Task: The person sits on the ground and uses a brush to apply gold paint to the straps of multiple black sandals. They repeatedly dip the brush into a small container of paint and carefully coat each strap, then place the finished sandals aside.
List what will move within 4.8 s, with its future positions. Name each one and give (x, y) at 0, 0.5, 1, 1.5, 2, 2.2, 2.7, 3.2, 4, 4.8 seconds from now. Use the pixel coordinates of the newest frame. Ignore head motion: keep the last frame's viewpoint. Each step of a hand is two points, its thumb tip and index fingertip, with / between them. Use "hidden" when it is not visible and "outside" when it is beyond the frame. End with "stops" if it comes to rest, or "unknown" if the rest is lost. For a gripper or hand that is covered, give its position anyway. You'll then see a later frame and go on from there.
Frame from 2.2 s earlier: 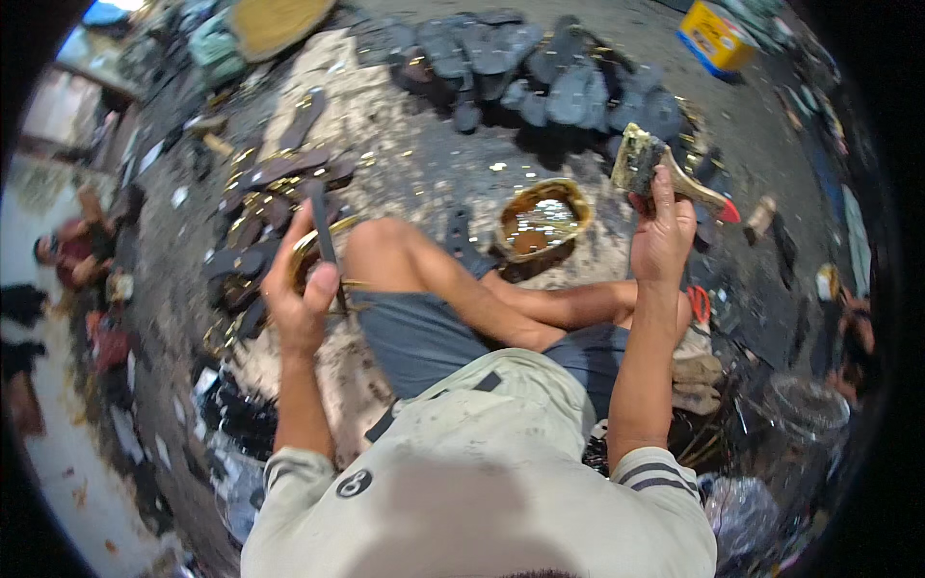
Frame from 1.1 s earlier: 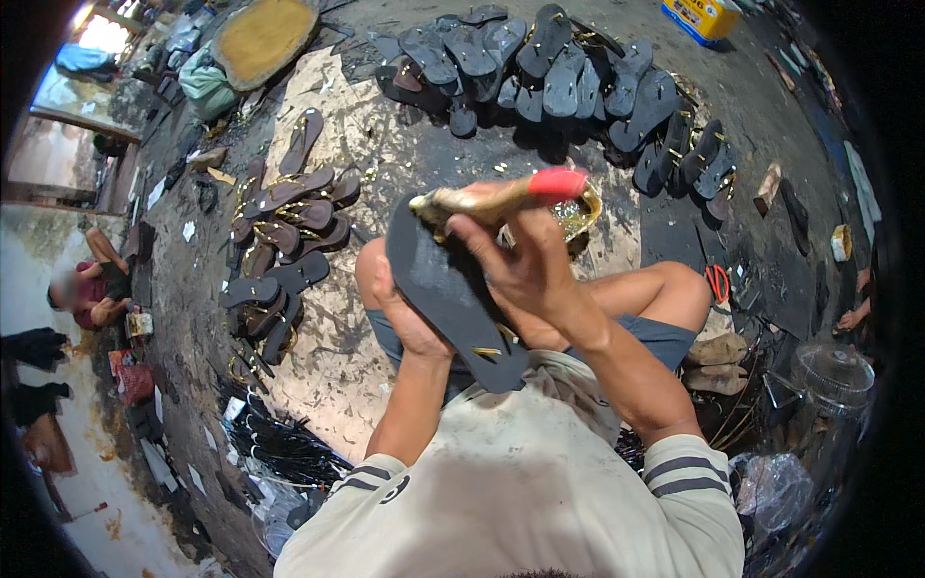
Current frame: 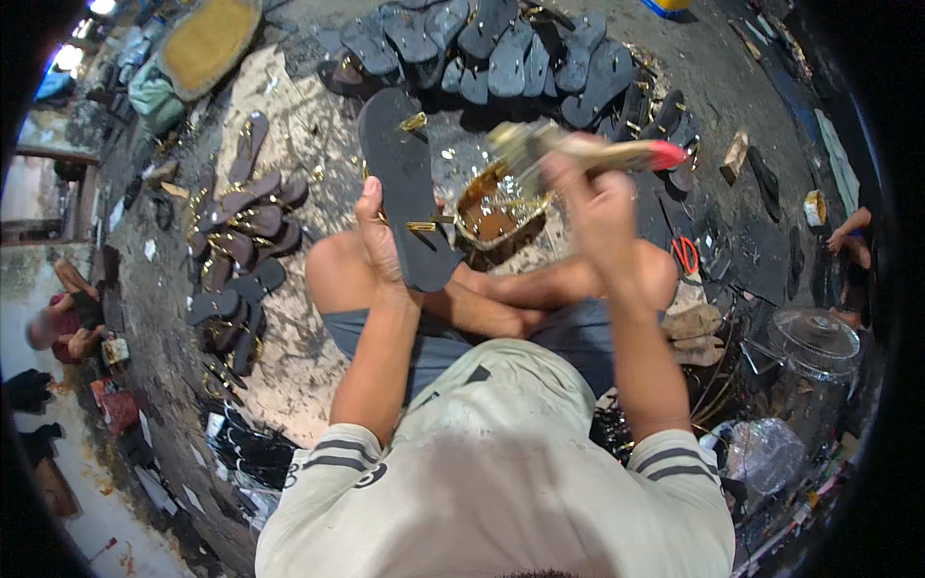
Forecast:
wooden brush with red tip: (585, 155) (456, 147) (446, 172) (463, 227) (651, 161) (646, 176) (682, 174) (544, 94) (600, 91) (649, 112)
black-soled sandal with gold straps: (406, 188) (419, 194) (409, 190) (378, 178) (373, 60) (374, 32) stops
dark sandal with gold straps: hidden hidden hidden hidden hidden (252, 349) (252, 349) (252, 349) (277, 370) (321, 392)
brown sandal with black sole and gold straps: hidden hidden hidden hidden hidden hidden (267, 187) (333, 244) (366, 268) (366, 268)
brown sandal with black sole and gold straps: hidden hidden hidden hidden hidden hidden (282, 219) (327, 290) (326, 315) (326, 315)
left hand: (362, 189)/(406, 168) (366, 186)/(413, 160) (361, 181)/(415, 160) (340, 172)/(392, 164) (368, 47)/(375, 55) (268, 123)/(264, 120) (235, 179)/(211, 189) (296, 257)/(288, 241) (244, 361)/(232, 350) (250, 300)/(233, 284)
right hand: (547, 161)/(543, 161) (434, 185)/(430, 161) (421, 213)/(414, 188) (436, 261)/(432, 235) (631, 169)/(628, 156) (633, 173)/(627, 172) (667, 170)/(668, 173) (527, 102)/(541, 108) (563, 94)/(574, 102) (636, 114)/(639, 131)

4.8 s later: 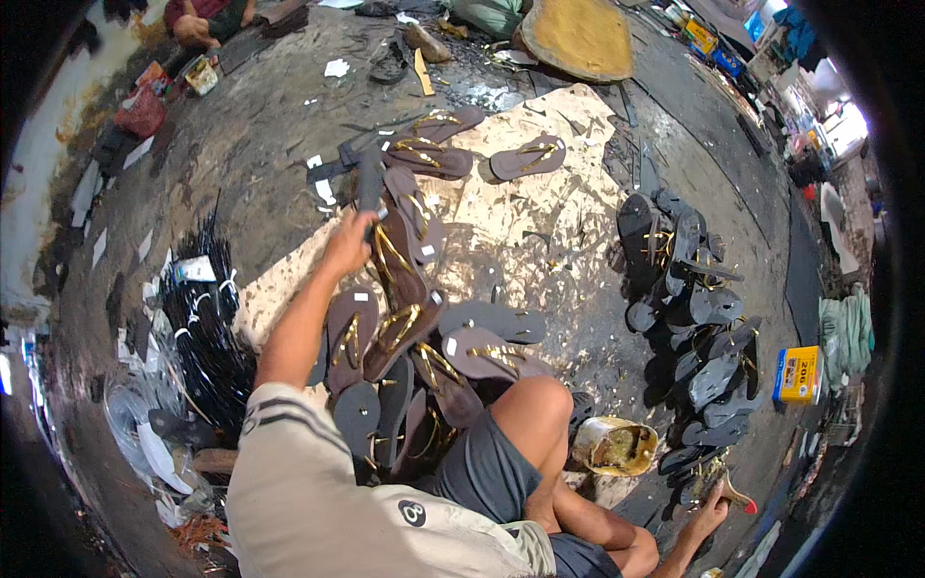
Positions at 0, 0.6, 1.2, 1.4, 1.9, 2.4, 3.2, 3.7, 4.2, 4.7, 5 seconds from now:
wooden brush with red tip: (726, 490) (717, 492) (710, 485) (703, 482) (697, 533) (668, 461) (701, 508) (687, 515) (687, 519) (696, 522) (656, 517)
brown sandal with black sole and gold straps: (528, 158) (528, 158) (528, 158) (528, 158) (528, 158) (580, 318) (554, 488) (543, 504) outside (560, 558) (604, 534)
brown sandal with black sole and gold straps: (429, 159) (429, 159) (405, 163) (423, 276) hidden hidden hidden hidden hidden hidden hidden
brown sandal with black sole and gold straps: (441, 126) (441, 126) (449, 123) (429, 223) hidden hidden hidden hidden hidden hidden hidden
left hand: (364, 247)/(367, 215) (414, 151)/(416, 109) (408, 147)/(407, 141) (399, 212)/(398, 203) (509, 188)/(497, 143) (508, 369)/(508, 300) (529, 474)/(557, 428) (506, 500)/(540, 453) (497, 568)/(536, 546) (542, 549)/(567, 475) (608, 505)/(615, 479)
right hand: (721, 485)/(710, 491) (709, 486)/(703, 490) (702, 481)/(693, 486) (694, 478)/(685, 487) (690, 521)/(683, 523) (657, 464)/(662, 457) (689, 508)/(691, 503) (680, 512)/(682, 502) (684, 521)/(683, 511) (693, 523)/(695, 513) (645, 518)/(655, 503)

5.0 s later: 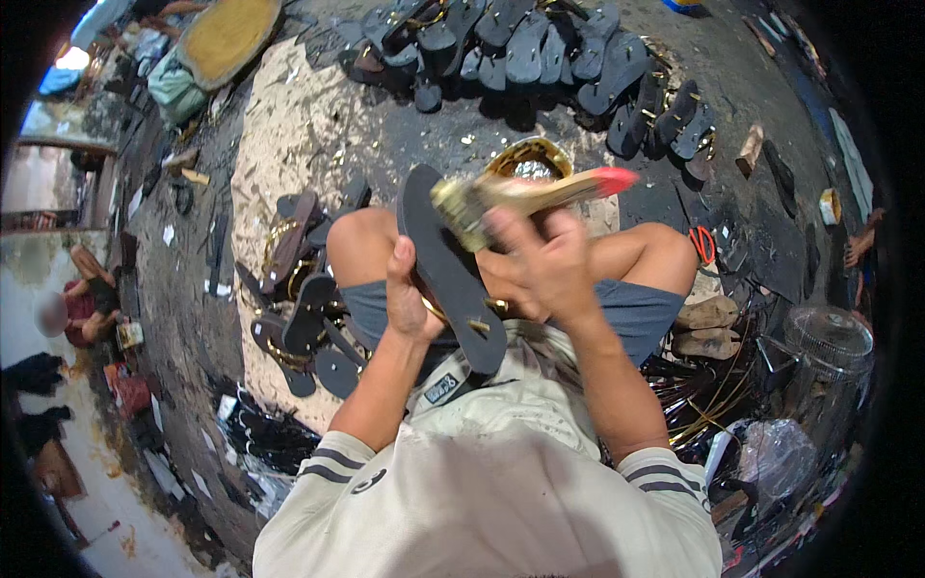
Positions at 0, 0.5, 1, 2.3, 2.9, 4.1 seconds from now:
wooden brush with red tip: (532, 195) (491, 213) (512, 177) (472, 214) (721, 188) (512, 170)
brown sandal with black sole and gold straps: (451, 270) (444, 271) (445, 324) (443, 158) (583, 80) (613, 42)
brown sandal with black sole and gold straps: (289, 240) (289, 240) (289, 240) (289, 240) (289, 240) (238, 266)
left hand: (401, 246)/(448, 215) (378, 242)/(437, 206) (388, 331)/(454, 305) (399, 165)/(450, 153) (544, 44)/(562, 60) (221, 286)/(216, 267)
right hand: (505, 209)/(511, 186) (462, 242)/(458, 217) (522, 186)/(523, 175) (459, 229)/(452, 206) (692, 181)/(697, 166) (527, 182)/(525, 168)

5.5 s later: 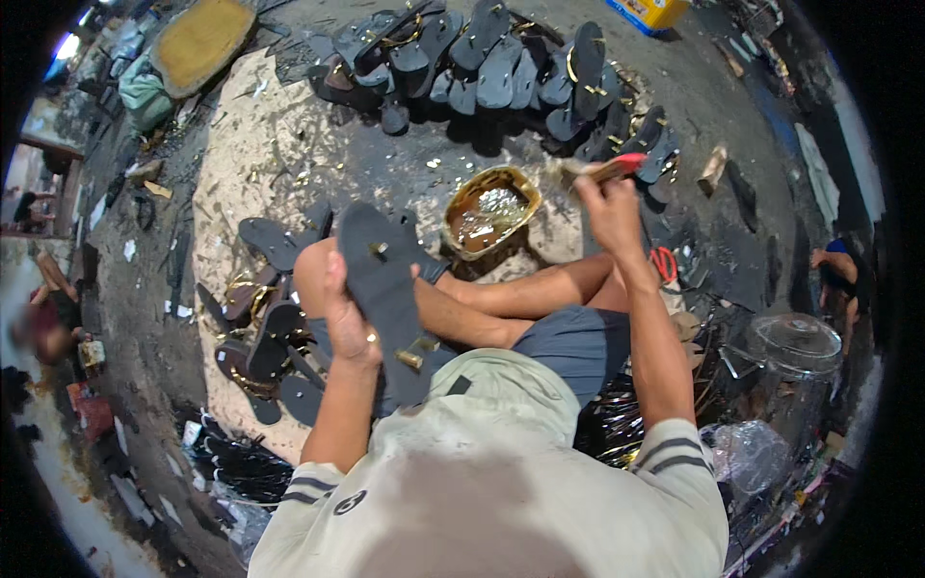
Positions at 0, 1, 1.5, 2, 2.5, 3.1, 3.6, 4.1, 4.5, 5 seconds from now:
wooden brush with red tip: (601, 171) (487, 187) (524, 163) (489, 211) (443, 271) (706, 272) (720, 252) (503, 191) (541, 163) (521, 179)
brown sandal with black sole and gold straps: (384, 301) (421, 304) (392, 349) (393, 211) (376, 193) (539, 209) (638, 116) stops
brown sandal with black sole and gold straps: (272, 243) (272, 243) (272, 243) (272, 243) (272, 243) (272, 243) (272, 243) (248, 229) (314, 292) (353, 293)
left hand: (327, 258)/(365, 237) (362, 268)/(432, 249) (349, 362)/(405, 328) (354, 204)/(394, 169) (343, 195)/(400, 170) (523, 175)/(555, 182) (421, 81)/(420, 73) (257, 237)/(247, 242) (336, 326)/(297, 267) (307, 260)/(331, 237)
right hand: (577, 184)/(587, 180) (452, 222)/(457, 199) (506, 183)/(511, 170) (452, 226)/(462, 200) (421, 274)/(414, 253) (672, 272)/(681, 247) (710, 261)/(704, 244) (509, 202)/(510, 190) (524, 183)/(525, 170) (487, 197)/(480, 188)

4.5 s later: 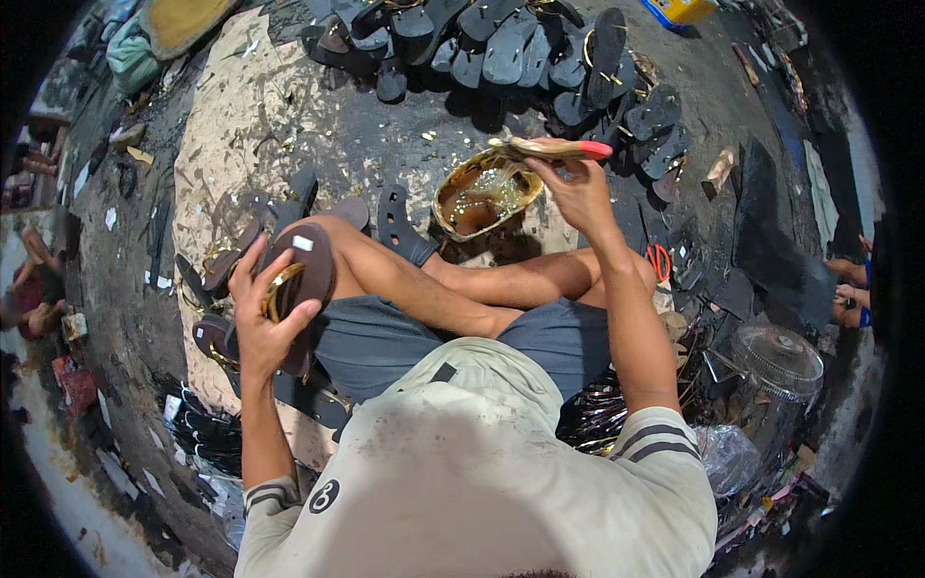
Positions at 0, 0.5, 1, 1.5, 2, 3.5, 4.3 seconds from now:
wooden brush with red tip: (552, 149) (538, 173) (423, 231) (499, 152) (568, 144) (469, 211) (678, 223)
brown sandal with black sole and gold straps: (296, 282) (339, 291) (366, 300) (412, 349) (364, 316) (371, 167) (567, 40)
left hand: (320, 310)/(279, 245) (290, 245)/(318, 218) (296, 253)/(348, 219) (329, 312)/(393, 255) (313, 324)/(379, 281) (324, 164)/(398, 136) (465, 4)/(463, 14)
right hand: (531, 168)/(534, 155) (498, 189)/(489, 176) (381, 263)/(384, 229) (471, 179)/(478, 165) (548, 170)/(553, 158) (429, 258)/(427, 216) (649, 214)/(653, 200)

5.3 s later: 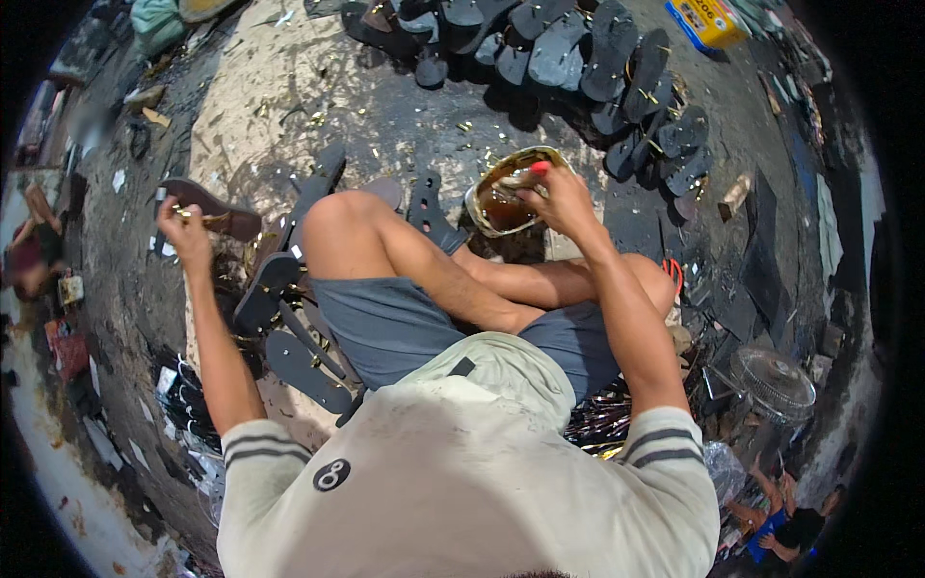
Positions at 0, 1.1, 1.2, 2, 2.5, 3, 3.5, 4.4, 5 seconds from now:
wooden brush with red tip: (523, 179) (478, 187) (474, 182) (526, 142) (597, 164) (548, 180) (476, 210) (690, 224) (652, 190)
brown sandal with black sole and gold straps: (211, 212) (414, 302) (414, 295) (441, 310) (401, 303) (429, 179) (437, 171) outside outside
left hand: (187, 212)/(175, 206) (342, 240)/(403, 202) (342, 244)/(403, 204) (368, 270)/(443, 238) (351, 311)/(424, 285) (379, 149)/(453, 128) (391, 151)/(460, 143) outside/(392, 1) (196, 307)/(190, 315)
right hand: (522, 193)/(527, 176) (427, 226)/(439, 186) (432, 216)/(442, 178) (511, 173)/(514, 156) (578, 181)/(582, 167) (493, 229)/(503, 196) (460, 254)/(452, 227) (665, 221)/(669, 200) (643, 192)/(634, 183)

